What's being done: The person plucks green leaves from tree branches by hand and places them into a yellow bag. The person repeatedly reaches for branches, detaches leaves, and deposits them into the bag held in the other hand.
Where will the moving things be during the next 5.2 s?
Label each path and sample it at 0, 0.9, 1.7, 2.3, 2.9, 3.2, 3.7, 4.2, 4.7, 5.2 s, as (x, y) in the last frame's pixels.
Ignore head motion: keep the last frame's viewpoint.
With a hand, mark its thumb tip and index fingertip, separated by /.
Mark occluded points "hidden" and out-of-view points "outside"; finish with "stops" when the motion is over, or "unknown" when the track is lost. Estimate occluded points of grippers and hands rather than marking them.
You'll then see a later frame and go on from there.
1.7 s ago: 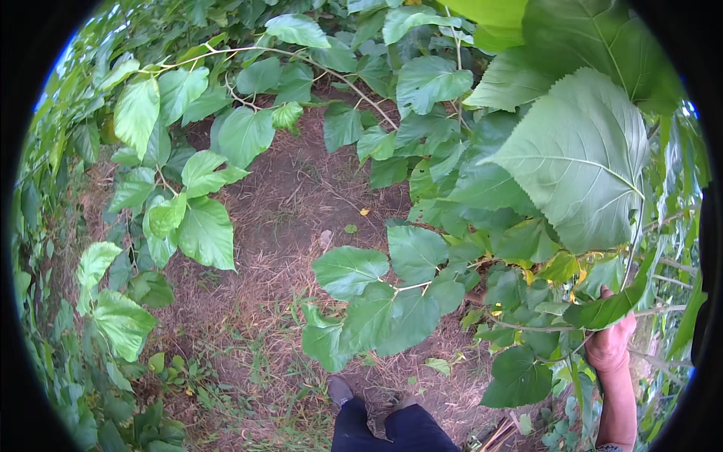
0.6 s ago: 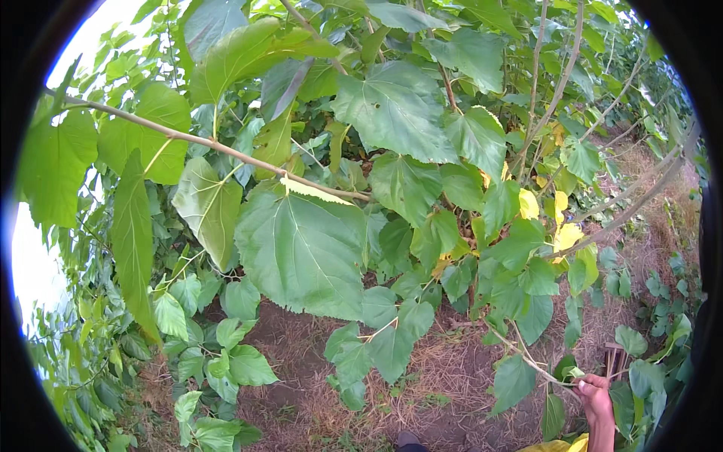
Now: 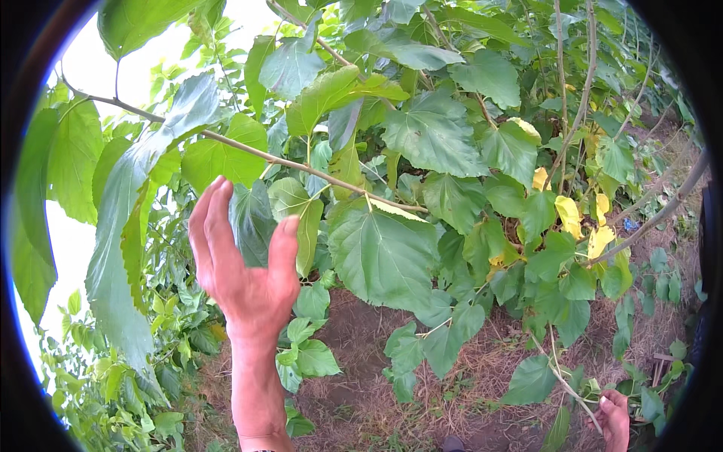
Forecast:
long slender mulberry branch: (271, 159) (275, 219) (327, 287) (285, 294) (333, 304) (299, 351) (316, 352) (355, 354) (345, 366) (363, 382)
bunch of green leaves: hidden hidden (238, 399) (360, 352) (355, 366) (335, 382) (343, 384) (357, 397) (352, 425) (349, 427)
left hand: (278, 217)/(231, 182) (293, 246)/(292, 243) (299, 292)/(298, 288) (295, 309)/(292, 309) (315, 344)/(317, 344) (324, 364)/(325, 351) (303, 399)/(285, 386) (286, 408)/(284, 406) (307, 412)/(305, 408) (326, 429)/(324, 426)
right hand: (609, 395)/(604, 393) (626, 403)/(625, 378) (189, 350)/(192, 357) (334, 319)/(352, 309) (338, 326)/(338, 323) (314, 341)/(313, 327) (320, 350)/(319, 347) (338, 370)/(339, 368) (332, 393)/(326, 386) (346, 391)/(345, 397)

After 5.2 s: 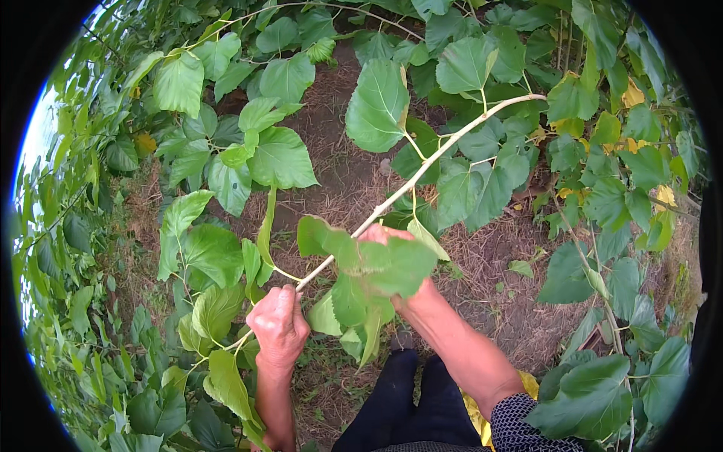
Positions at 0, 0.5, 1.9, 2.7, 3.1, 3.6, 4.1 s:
long slender mulberry branch: (375, 215) (381, 240) (417, 232) (417, 231) (413, 211) (424, 199) (425, 198)
bunch of green leaves: (359, 305) (364, 308) (471, 313) (435, 289) (482, 272) (442, 214) (453, 247)
left hand: (296, 294)/(295, 290) (311, 304)/(310, 297) (328, 327)/(328, 328) (316, 336)/(317, 335) (295, 326)/(296, 324) (285, 333)/(283, 341) (296, 334)/(286, 349)
right hand: (360, 230)/(350, 241) (370, 270)/(369, 261) (478, 301)/(486, 301) (444, 253)/(451, 265) (497, 246)/(494, 211) (448, 153)/(446, 161) (447, 191)/(425, 144)

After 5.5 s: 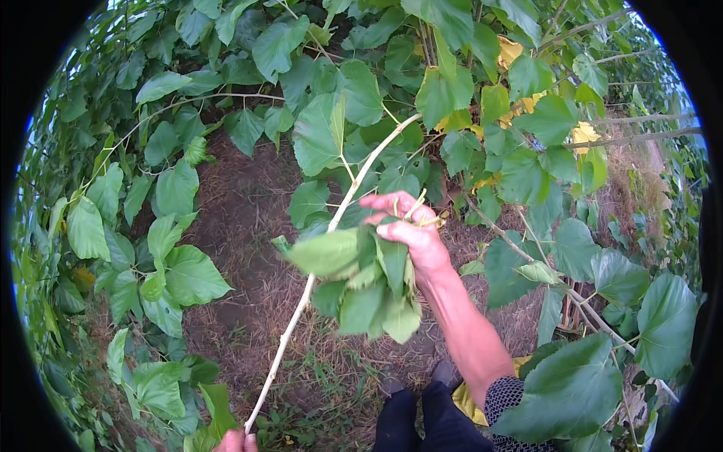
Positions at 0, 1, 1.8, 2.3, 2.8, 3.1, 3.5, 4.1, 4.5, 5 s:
long slender mulberry branch: (314, 273) (352, 243) (292, 273) (309, 234) hidden hidden hidden hidden hidden hidden
forked leafy branch: (574, 296) (574, 296) (574, 296) (574, 296) (574, 296) (574, 296) (615, 279) (650, 259) (666, 249) (577, 246)
bunch of green leaves: (371, 280) (377, 236) (414, 184) (444, 224) (430, 386) (433, 426) (510, 408) (513, 402) (546, 386) hidden
left hand: (252, 433)/(253, 440) (253, 440)/(250, 441) (284, 432)/(283, 440) (248, 411)/(249, 416) (329, 381)/(336, 368) (564, 345)/(578, 301) (607, 189)/(597, 189) unknown
right hand: (383, 230)/(375, 205) (380, 190)/(381, 188) (383, 157)/(392, 139) (454, 185)/(455, 185) (429, 362)/(431, 361) (431, 384)/(434, 382) (512, 395)/(511, 390) (512, 391)/(521, 386) (511, 392)/(518, 384) (570, 270)/(580, 260)

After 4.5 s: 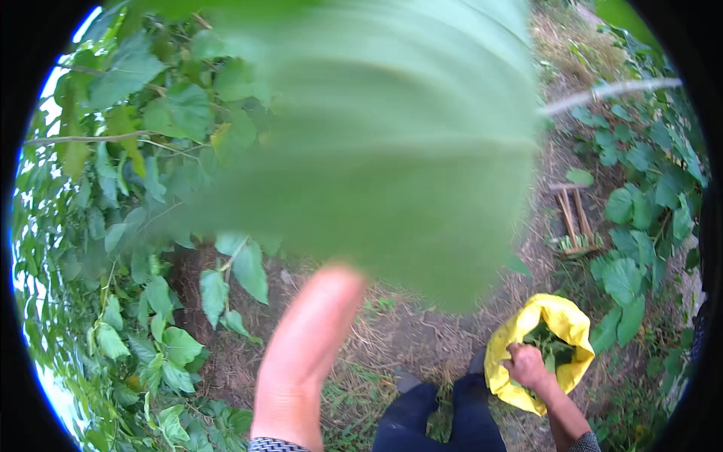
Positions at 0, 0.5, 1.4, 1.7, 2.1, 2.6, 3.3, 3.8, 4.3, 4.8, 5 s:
forked leafy branch: (587, 96) (386, 262) stops
long gray-brown branch: hidden (103, 57) (103, 57) (103, 57) hidden hidden (82, 88) (86, 112) (103, 94) (129, 65) (144, 74)
bunch of green leaves: hidden hidden hidden hidden hidden hidden (65, 111) (75, 148) (71, 129) (120, 150) (129, 140)
bunch of green leaves: hidden hidden hidden hidden hidden hidden (109, 88) (127, 99) (165, 76) (182, 75) (222, 89)
left hand: (460, 147)/(441, 146) (253, 247)/(238, 203) unknown
right hand: (503, 365)/(510, 353) (366, 241)/(365, 225) (324, 127)/(328, 132) unknown

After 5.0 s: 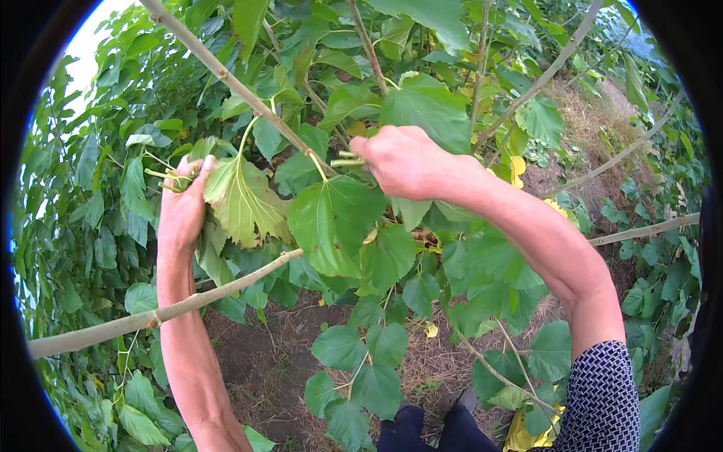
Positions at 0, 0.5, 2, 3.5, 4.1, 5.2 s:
long gray-brown branch: (254, 102) (259, 111) (160, 27) stops
upright woody branch: (368, 47) (368, 47) (368, 47) (368, 47) (368, 47) outside
bunch of green leaves: (215, 209) (254, 191) (308, 287) (410, 299) (391, 133) outside
bunch of green leaves: (412, 203) (371, 220) (401, 254) (482, 252) (440, 51) outside
left hand: (214, 158)/(224, 160) (278, 148)/(273, 115) (334, 251)/(329, 247) (394, 267)/(389, 266) (363, 108)/(357, 88) unknown
right hand: (368, 164)/(375, 162) (309, 178)/(325, 157) (365, 223)/(387, 208) (416, 256)/(432, 233) outside outside

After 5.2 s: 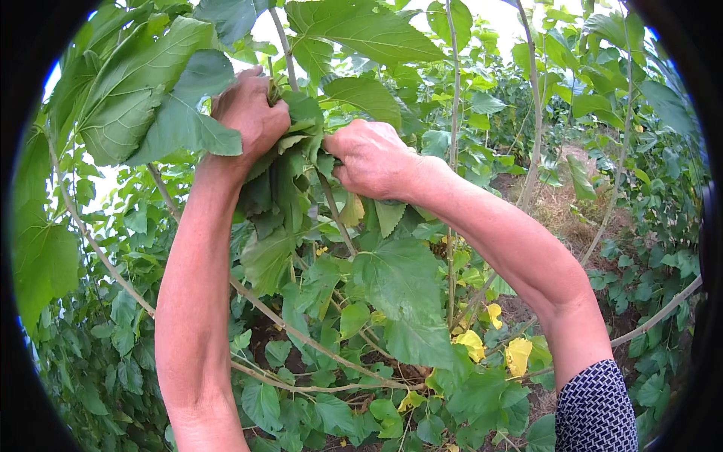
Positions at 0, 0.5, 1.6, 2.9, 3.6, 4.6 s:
upright woody branch: (316, 164) (292, 150) (357, 203) (343, 208) (357, 236) (347, 255)
bunch of green leaves: (277, 181) (287, 199) (312, 279) (320, 303) (342, 323) (380, 355)
bunch of green leaves: (378, 209) (381, 193) (424, 222) (414, 282) (433, 346) (411, 310)
left hand: (274, 97)/(267, 92) (288, 111)/(289, 112) (328, 236)/(324, 229) (346, 240)/(341, 235) (353, 272)/(344, 268) (369, 305)/(368, 306)
right hand: (346, 167)/(345, 158) (338, 150)/(332, 139) (388, 189)/(384, 183) (384, 276)/(373, 245) (415, 342)/(419, 329) (387, 278)/(391, 270)

